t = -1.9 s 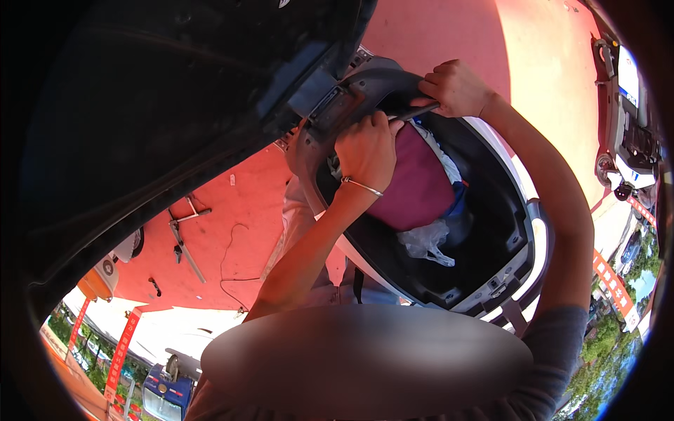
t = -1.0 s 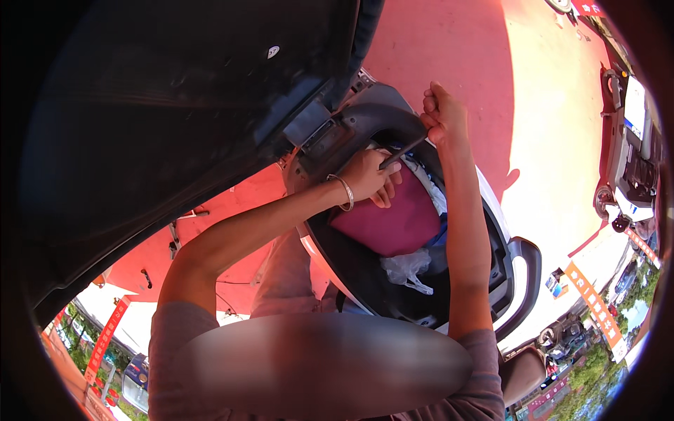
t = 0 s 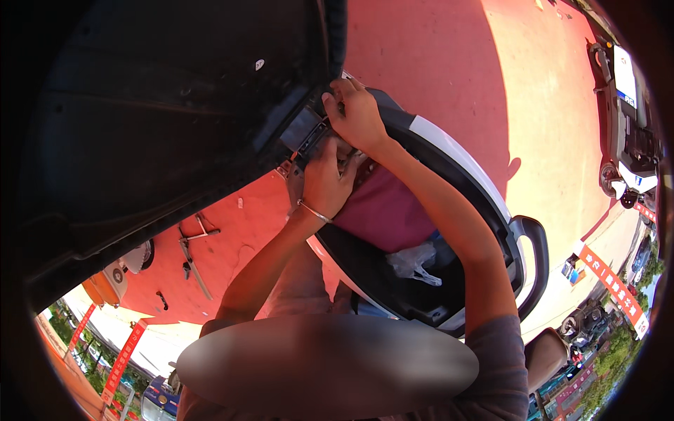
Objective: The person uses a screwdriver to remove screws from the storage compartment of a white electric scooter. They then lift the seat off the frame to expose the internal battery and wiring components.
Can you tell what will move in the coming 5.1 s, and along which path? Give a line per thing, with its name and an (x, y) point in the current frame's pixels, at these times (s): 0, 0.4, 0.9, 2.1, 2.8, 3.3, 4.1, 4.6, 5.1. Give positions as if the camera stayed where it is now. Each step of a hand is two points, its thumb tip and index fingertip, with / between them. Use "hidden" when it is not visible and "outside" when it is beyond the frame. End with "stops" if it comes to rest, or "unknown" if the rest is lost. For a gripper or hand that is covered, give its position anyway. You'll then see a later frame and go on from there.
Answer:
dark metal T-handle wrench: (343, 147) (381, 141) (390, 140) (401, 142) (382, 135) (394, 156) (383, 138) (382, 140) (401, 132)
left hand: (356, 158)/(349, 140) (363, 135)/(357, 120) (387, 132)/(364, 120) (388, 155)/(368, 172) (401, 155)/(405, 177) (421, 158)/(423, 165) (385, 134)/(366, 116) (369, 156)/(358, 158) (393, 153)/(378, 171)
right hand: (328, 96)/(334, 86) (379, 146)/(402, 126) (387, 149)/(407, 125) (460, 99)/(438, 100) (346, 78)/(352, 87) (345, 85)/(357, 69) (382, 144)/(401, 123) (391, 141)/(398, 117) (435, 81)/(420, 84)

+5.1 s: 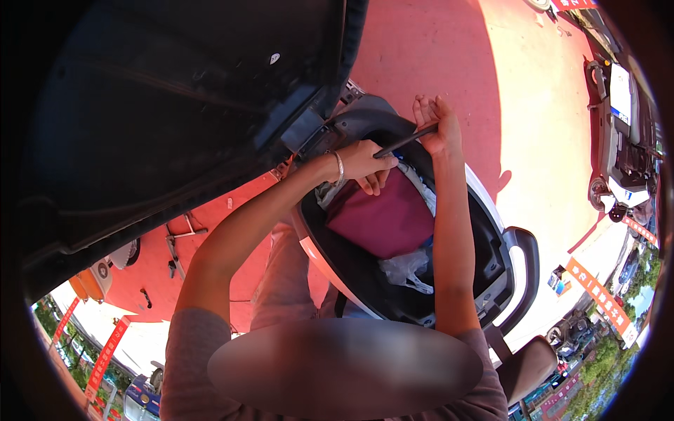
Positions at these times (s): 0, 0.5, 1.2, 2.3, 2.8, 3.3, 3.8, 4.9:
dark metal T-handle wrench: (406, 140) (392, 149) (355, 150) (382, 146) (398, 139) (396, 153) (375, 143) (395, 144)
left hand: (398, 160)/(381, 177) (397, 169)/(402, 184) (368, 161)/(363, 150) (374, 149)/(353, 149) (375, 163)/(364, 169) (396, 166)/(388, 182) (410, 155)/(415, 165) (390, 136)/(374, 126)
right hand: (442, 93)/(427, 95) (391, 82)/(393, 91) (357, 123)/(372, 100) (394, 152)/(404, 136) (418, 121)/(438, 99) (416, 92)/(418, 105) (331, 105)/(341, 115) (402, 148)/(416, 139)

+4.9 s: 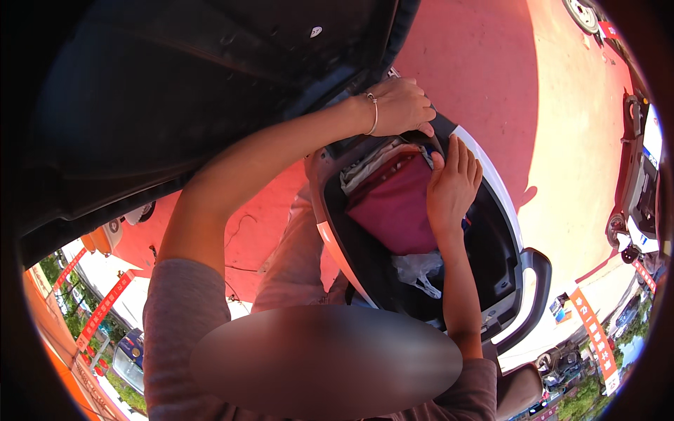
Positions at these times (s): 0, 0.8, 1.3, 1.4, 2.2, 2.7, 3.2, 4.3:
dark metal T-handle wrench: (433, 142) (412, 142) (437, 146) (435, 147) (390, 130) (432, 158) (435, 150) (408, 116)
left hand: (429, 133)/(414, 119) (410, 166)/(396, 165) (430, 168)/(426, 188) (428, 163)/(426, 184) (394, 127)/(387, 119) (419, 152)/(402, 132) (421, 138)/(400, 127) (401, 145)/(397, 138)
right hand: (439, 148)/(455, 141) (415, 104)/(419, 100) (464, 73)/(466, 92) (459, 74)/(461, 92) (404, 86)/(400, 87) (458, 155)/(465, 151) (488, 137)/(472, 141) (410, 133)/(424, 114)

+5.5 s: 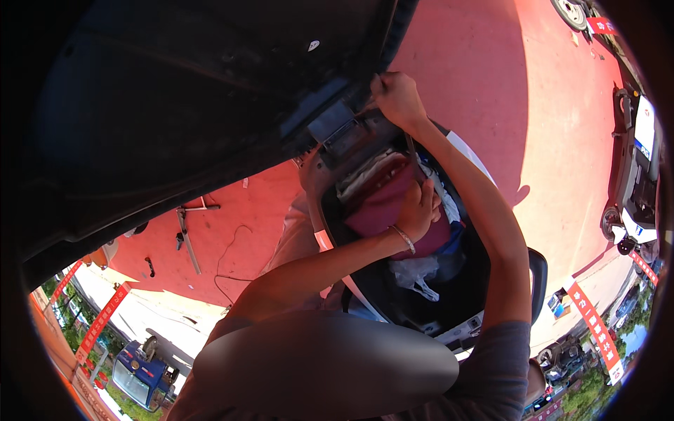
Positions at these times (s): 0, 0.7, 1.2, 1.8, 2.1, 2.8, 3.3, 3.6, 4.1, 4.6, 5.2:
dark metal T-handle wrench: (412, 154) (406, 141) (416, 160) (403, 156) (395, 170) (433, 155) (415, 141) (409, 145) (410, 155) (433, 153) (418, 157)
left hand: (432, 181)/(436, 190) (409, 132)/(412, 115) (393, 167)/(379, 168) (444, 171)/(451, 183) (439, 186)/(442, 184) (408, 139)/(388, 140) (408, 159)/(404, 183) (451, 162)/(450, 158) (436, 134)/(443, 121) (415, 143)/(392, 131) (443, 166)/(446, 180)
right hand: (369, 79)/(375, 91) (410, 122)/(417, 116) (457, 113)/(458, 113) (343, 108)/(349, 106) (345, 145)/(341, 133) (474, 154)/(470, 149) (435, 66)/(427, 76) (364, 88)/(371, 86) (406, 139)/(417, 119) (464, 147)/(475, 143) (379, 84)/(386, 96)

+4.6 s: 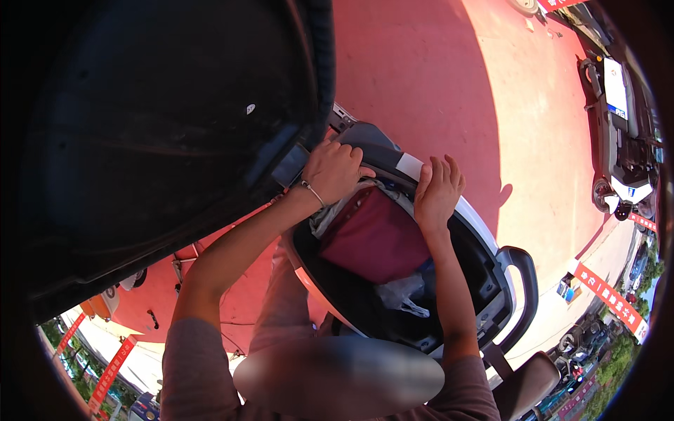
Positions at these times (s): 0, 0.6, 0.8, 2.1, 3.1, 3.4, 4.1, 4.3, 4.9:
dark metal T-handle wrench: (392, 177) (379, 183) (379, 185) (367, 172) (379, 185) (380, 177) (365, 175) (360, 170) (379, 187)
left hand: (373, 171)/(350, 163) (404, 186)/(410, 200) (423, 185)/(422, 189) (382, 114)/(374, 119) (411, 206)/(412, 223) (420, 209)/(414, 224) (411, 139)/(404, 139) (366, 122)/(358, 127) (357, 235)/(353, 237)
right hand: (421, 165)/(432, 158) (331, 121)/(341, 131) (300, 166)/(311, 162) (351, 222)/(348, 206) (341, 115)/(343, 127) (301, 173)/(321, 174) (317, 212)/(320, 206) (363, 235)/(355, 222) (401, 144)/(393, 138)

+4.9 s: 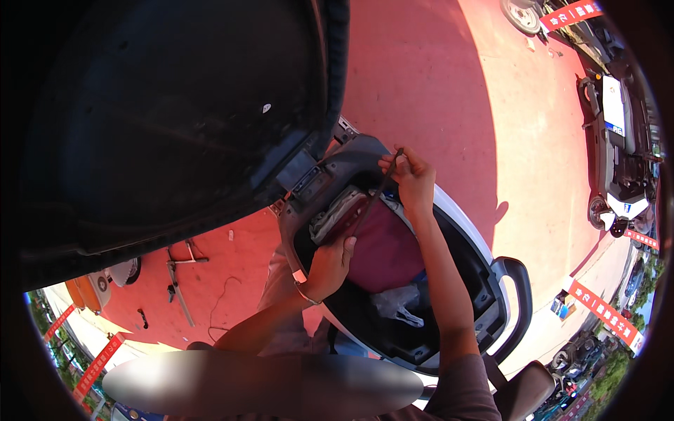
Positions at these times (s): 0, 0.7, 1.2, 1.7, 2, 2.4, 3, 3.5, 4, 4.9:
dark metal T-handle wrench: (377, 195) (391, 180) (378, 190) (381, 186) (396, 190) (381, 194) (387, 196) (394, 199) (387, 201) (441, 236)
left hand: (354, 240)/(350, 243) (403, 182)/(396, 165) (346, 170)/(342, 167) (395, 231)/(393, 225) (382, 204)/(380, 190) (375, 199)/(377, 192) (376, 203)/(378, 195) (377, 206)/(381, 197) (377, 216)/(376, 210) (364, 216)/(360, 216)
right hand: (400, 153)/(392, 147) (306, 218)/(303, 206) (409, 207)/(409, 190) (364, 159)/(372, 158) (349, 205)/(346, 201) (426, 168)/(412, 155) (367, 212)/(361, 203) (378, 198)/(375, 201) (401, 225)/(394, 212) (437, 251)/(437, 245)

